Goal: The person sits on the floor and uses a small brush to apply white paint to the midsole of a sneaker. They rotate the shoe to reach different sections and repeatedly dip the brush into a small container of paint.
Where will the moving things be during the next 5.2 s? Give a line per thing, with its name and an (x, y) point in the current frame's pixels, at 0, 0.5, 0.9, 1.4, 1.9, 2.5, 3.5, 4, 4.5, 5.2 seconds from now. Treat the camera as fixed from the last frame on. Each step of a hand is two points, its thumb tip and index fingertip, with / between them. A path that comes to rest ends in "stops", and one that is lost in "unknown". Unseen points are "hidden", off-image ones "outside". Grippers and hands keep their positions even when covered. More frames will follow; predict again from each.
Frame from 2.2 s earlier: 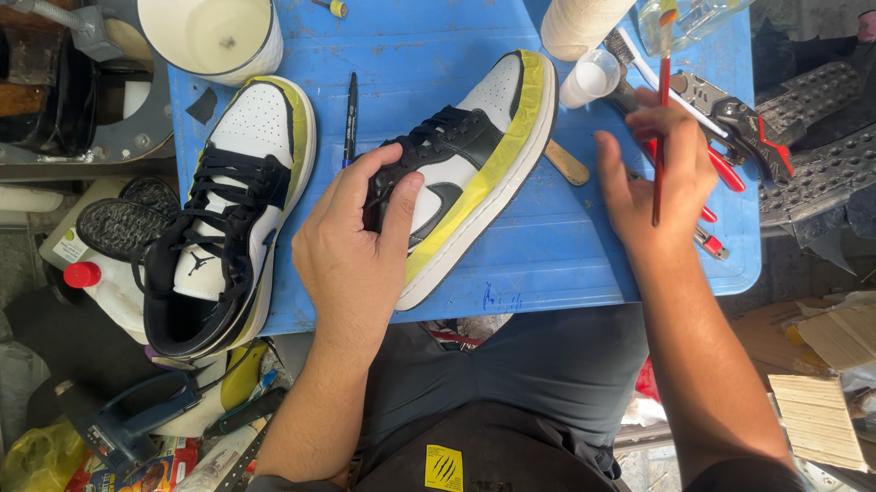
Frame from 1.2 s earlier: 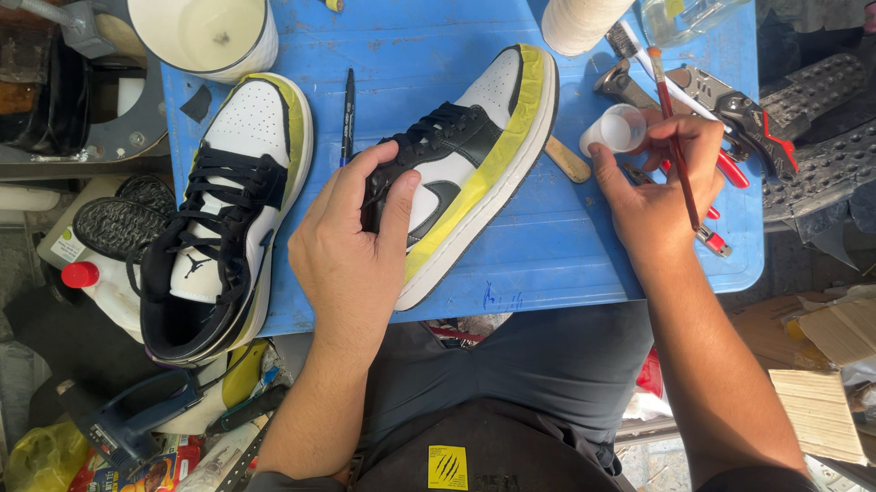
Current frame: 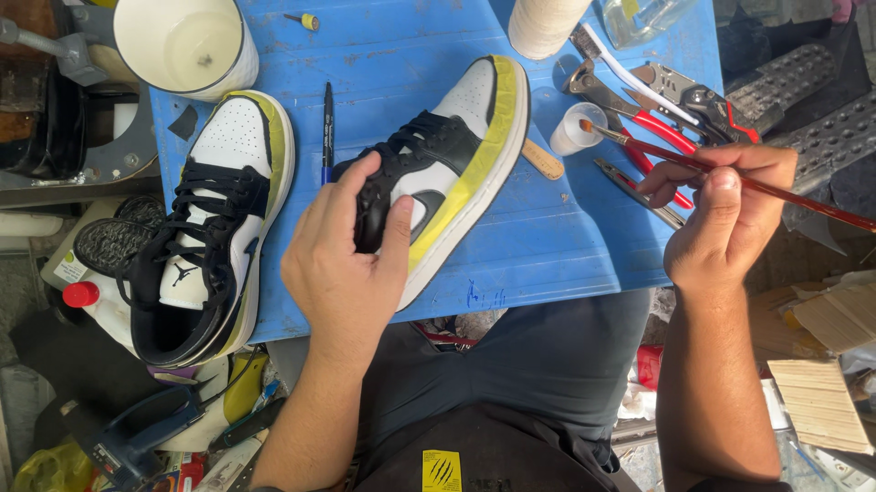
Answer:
black and white sneaker with yellow tape: (445, 175) (441, 176) (439, 176) (439, 177) (439, 175) (442, 175) (440, 155) stops
thin red-handled paintbrush: (732, 176) (719, 146) (685, 192) (652, 224) (653, 221) (680, 197) (693, 188) (644, 209) (630, 230) (665, 206)
left hand: (409, 197)/(374, 159) (410, 201)/(377, 159) (414, 202)/(376, 157) (411, 198)/(370, 152) (412, 200)/(371, 154) (409, 196)/(369, 154) (416, 200)/(371, 143) stops
right hand: (726, 170)/(713, 164) (723, 134)/(705, 146) (733, 198)/(694, 209) (672, 221)/(648, 226) (678, 216)/(654, 214) (709, 192)/(685, 201) (756, 194)/(716, 202) (659, 207)/(644, 206) (646, 222)/(631, 221) (707, 210)/(688, 206)

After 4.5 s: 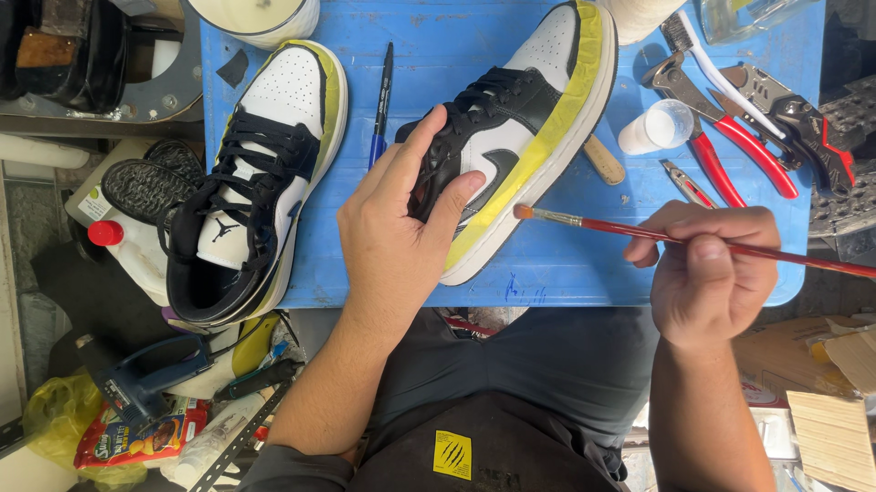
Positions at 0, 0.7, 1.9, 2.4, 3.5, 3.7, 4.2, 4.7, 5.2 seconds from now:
thin red-handled paintbrush: (701, 242) (743, 221) (726, 227) (697, 226) (808, 169) (797, 145) (712, 237) (675, 243) (681, 235)
left hand: (481, 179)/(439, 109) (480, 176)/(439, 109) (482, 173)/(443, 113) (482, 172)/(442, 109) (478, 171)/(439, 109) (480, 168)/(440, 106) (467, 167)/(427, 109) stops
right hand: (723, 236)/(703, 232) (795, 231)/(768, 224) (782, 229)/(741, 243) (731, 219)/(702, 229) (846, 171)/(807, 175) (780, 139)/(763, 151) (767, 238)/(731, 255) (694, 237)/(670, 240) (700, 230)/(673, 239)

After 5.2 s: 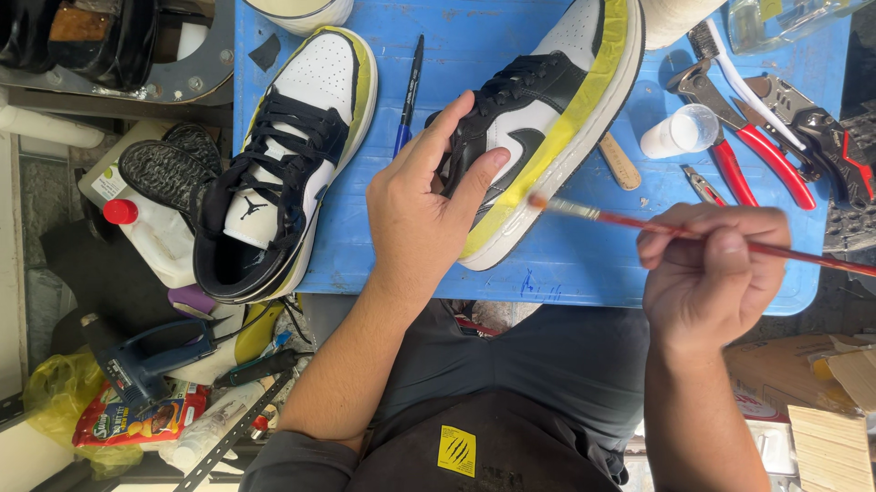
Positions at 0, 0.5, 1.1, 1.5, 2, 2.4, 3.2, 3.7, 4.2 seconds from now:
black and white sneaker with yellow tape: (541, 122) (542, 123) (548, 119) (544, 120) (530, 129) (531, 128) (537, 123) (552, 125) (517, 66)
thin red-handled paintbrush: (709, 236) (759, 235) (827, 155) (809, 170) (661, 277) (667, 285) (721, 272) (810, 175) (811, 167)
left hand: (506, 157)/(468, 93) (502, 158)/(468, 96) (505, 158)/(471, 103) (504, 157)/(473, 103) (506, 158)/(470, 104) (507, 158)/(472, 104) (503, 155)/(469, 101) (505, 180)/(485, 105) (512, 136)/(461, 49)
right hand: (730, 232)/(700, 241) (801, 239)/(774, 236) (833, 165)/(810, 162) outside/(820, 196) (674, 262)/(651, 269) (678, 274)/(661, 271) (759, 274)/(735, 266) (838, 190)/(814, 190) outside/(825, 192)

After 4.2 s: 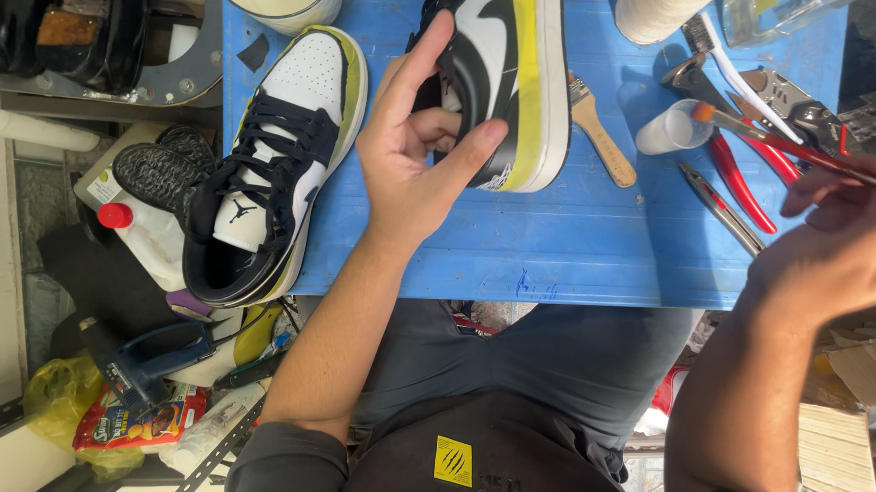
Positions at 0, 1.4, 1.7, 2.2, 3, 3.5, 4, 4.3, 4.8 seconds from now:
black and white sneaker with yellow tape: (500, 57) (513, 61) (516, 62) (522, 38) (528, 46) (526, 49) (524, 49) (522, 49) (524, 37)
thin red-handled paintbrush: (808, 154) (751, 188) (749, 174) (838, 156) (738, 224) (747, 204) (759, 184) (756, 181) (836, 180)
left hand: (498, 130)/(441, 41) (501, 149)/(457, 151) (501, 153)/(455, 155) (515, 171)/(484, 115) (535, 179)/(517, 127) (534, 181)/(514, 142) (533, 179)/(513, 156) (533, 176)/(510, 159) (530, 172)/(504, 145)
right hand: outside/(821, 180) (794, 182)/(765, 191) (812, 174)/(779, 184) (855, 153)/(829, 161) (782, 230)/(748, 226) (787, 204)/(758, 209) (807, 187)/(768, 194) (807, 180)/(765, 191) outside/(867, 189)

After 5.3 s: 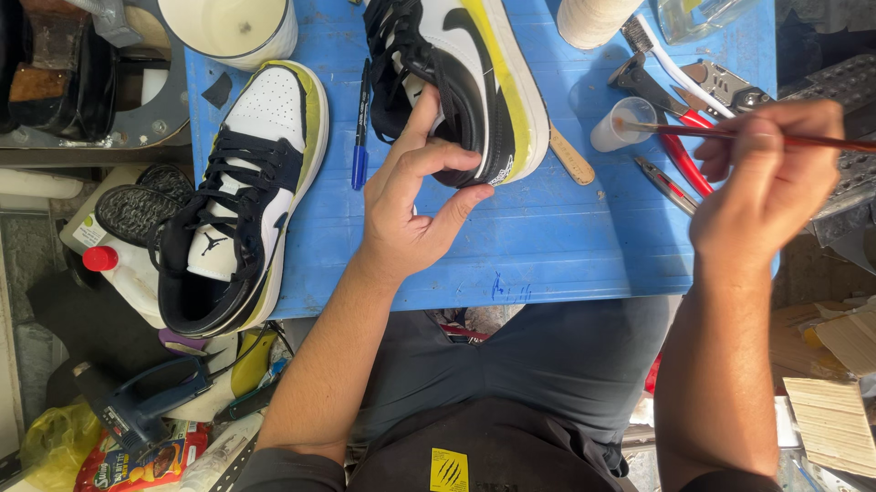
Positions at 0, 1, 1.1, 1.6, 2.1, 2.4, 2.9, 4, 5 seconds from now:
black and white sneaker with yellow tape: (458, 66) (469, 55) (470, 55) (471, 57) (469, 58) (470, 65) (476, 74) (507, 50) (512, 47)
thin red-handled paintbrush: (760, 137) (701, 194) (707, 193) (684, 209) (765, 172) (767, 158) (763, 150) (671, 253) (786, 180)
left hand: (495, 184)/(469, 152) (510, 143)/(486, 101) (509, 141)/(488, 100) (509, 138)/(482, 96) (532, 144)/(526, 103) (535, 175)/(538, 135) (520, 205)/(516, 155) (556, 133)/(570, 84) (546, 122)/(553, 83)
right hand: (771, 124)/(750, 136) (715, 192)/(708, 188) (728, 196)/(722, 190) (690, 200)/(691, 194) (817, 179)/(789, 177) (747, 148)/(738, 151) (784, 139)/(775, 150) (680, 254)/(682, 239) (780, 157)/(777, 161)

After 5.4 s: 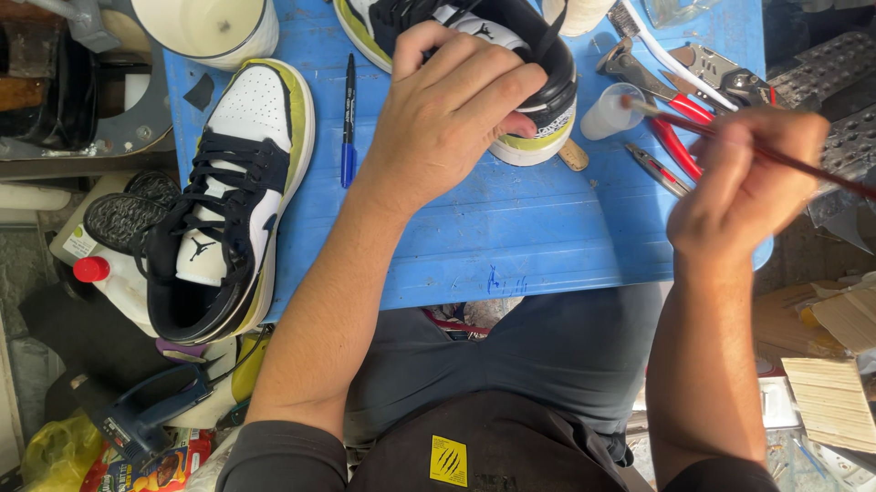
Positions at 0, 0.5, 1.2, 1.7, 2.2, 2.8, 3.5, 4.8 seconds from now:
black and white sneaker with yellow tape: (479, 48) (481, 46) (486, 44) (487, 46) (456, 77) (462, 56) (490, 53) (500, 57)
thin red-handled paintbrush: (760, 152) (630, 265) (614, 264) (673, 255) (761, 197) (750, 193) (749, 153) (626, 211)
left hand: (531, 130)/(535, 83) (540, 123)/(551, 68) (546, 121)/(555, 66) (545, 125)/(553, 67) (510, 193)/(526, 143) (459, 116)/(441, 76) (517, 97)/(516, 31) (539, 90)/(515, 15)
right hand: (740, 128)/(735, 136) (634, 265)/(643, 244) (619, 271)/(631, 253) (680, 259)/(686, 243) (796, 206)/(783, 195) (788, 207)/(764, 196) (756, 140)/(750, 147) (624, 201)/(635, 192)

